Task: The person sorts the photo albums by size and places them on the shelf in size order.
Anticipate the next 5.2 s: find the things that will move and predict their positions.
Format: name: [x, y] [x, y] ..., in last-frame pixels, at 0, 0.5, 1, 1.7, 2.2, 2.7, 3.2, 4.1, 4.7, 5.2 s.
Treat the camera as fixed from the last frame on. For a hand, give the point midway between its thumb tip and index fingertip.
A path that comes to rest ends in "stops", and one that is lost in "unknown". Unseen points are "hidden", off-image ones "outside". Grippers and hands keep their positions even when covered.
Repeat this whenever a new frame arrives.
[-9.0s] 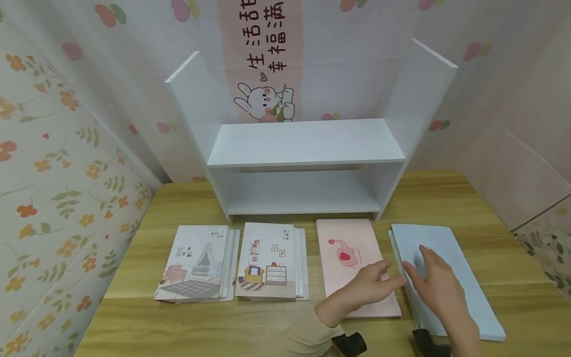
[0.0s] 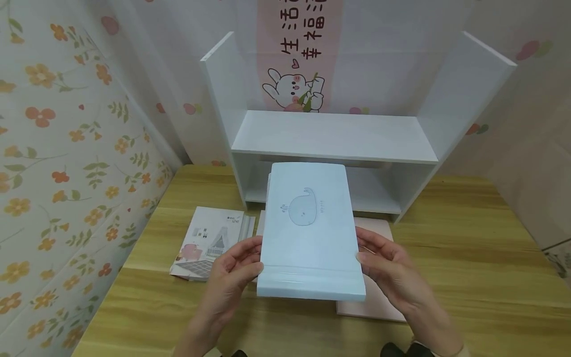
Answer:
light blue whale album: [310, 227] [290, 227] [274, 226] [270, 212] [277, 191] [282, 177] [282, 169] [280, 160] [281, 154] [282, 149]
left hand: [267, 253] [248, 256] [229, 255] [222, 243] [230, 222] [236, 201] [237, 189] [235, 175] [235, 175] [240, 175]
right hand: [358, 244] [337, 243] [319, 240] [319, 231] [325, 212] [328, 196] [326, 189] [323, 178] [317, 185] [320, 181]

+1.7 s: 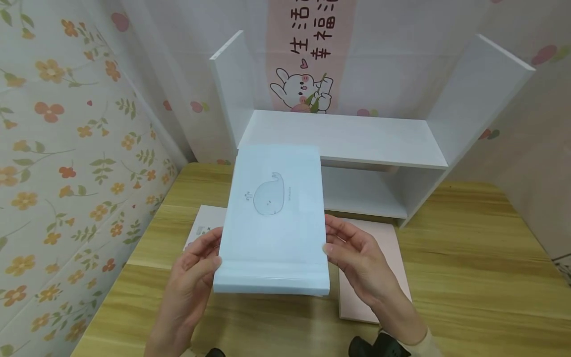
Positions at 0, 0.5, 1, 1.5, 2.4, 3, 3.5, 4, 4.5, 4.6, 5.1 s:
light blue whale album: [276, 213] [283, 193] [289, 178] [288, 170] [286, 161] [288, 155] [289, 150] [291, 145] [292, 140] stops
left hand: [226, 244] [235, 222] [242, 201] [243, 189] [241, 175] [241, 175] [246, 175] [249, 171] [250, 169] stops
right hand: [326, 234] [332, 215] [335, 199] [332, 191] [330, 181] [324, 188] [327, 183] [329, 178] [329, 174] stops

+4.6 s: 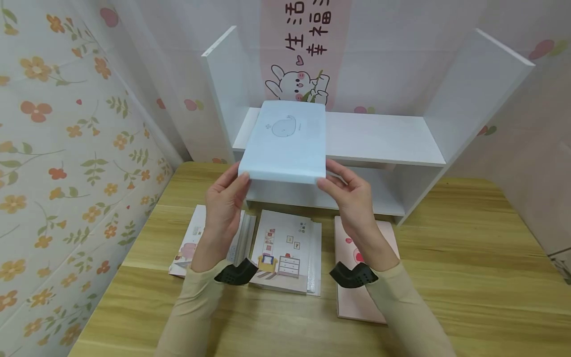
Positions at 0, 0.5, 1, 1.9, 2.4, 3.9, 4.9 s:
left hand: [247, 167] [246, 166] [247, 166] [255, 180] [269, 198] [328, 246] [342, 265]
right hand: [326, 172] [325, 170] [325, 170] [332, 185] [339, 201] [364, 234] [375, 253]

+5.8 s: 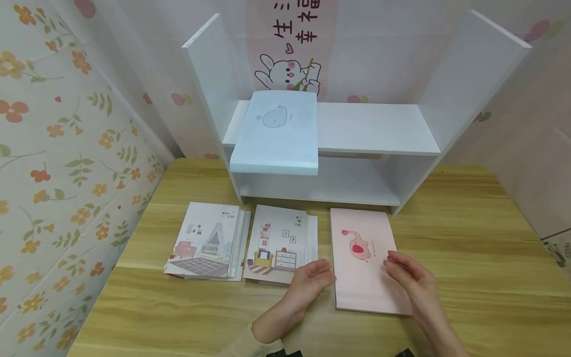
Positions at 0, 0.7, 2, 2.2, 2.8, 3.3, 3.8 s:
pink elephant album: [366, 259] [366, 259] [371, 261] [371, 262] [377, 264] [384, 263] [391, 260]
left hand: [335, 272] [337, 276] [340, 274] [341, 276] [343, 278] [347, 277] [349, 275]
right hand: [390, 259] [408, 268] [413, 275] [414, 278] [420, 282] [431, 285] [439, 285]

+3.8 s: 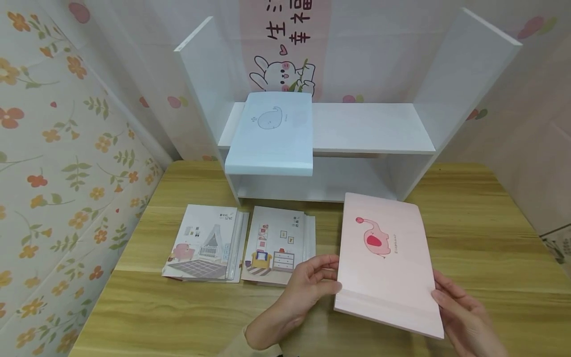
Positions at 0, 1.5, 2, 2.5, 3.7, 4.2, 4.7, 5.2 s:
pink elephant album: [386, 260] [399, 245] [400, 242] [400, 239] [402, 227] [401, 214] [390, 197] [385, 185]
left hand: [345, 275] [350, 266] [349, 263] [349, 261] [347, 249] [346, 235] [341, 216] [339, 203]
right hand: [435, 283] [458, 276] [460, 272] [462, 270] [468, 259] [466, 240] [449, 220] [442, 207]

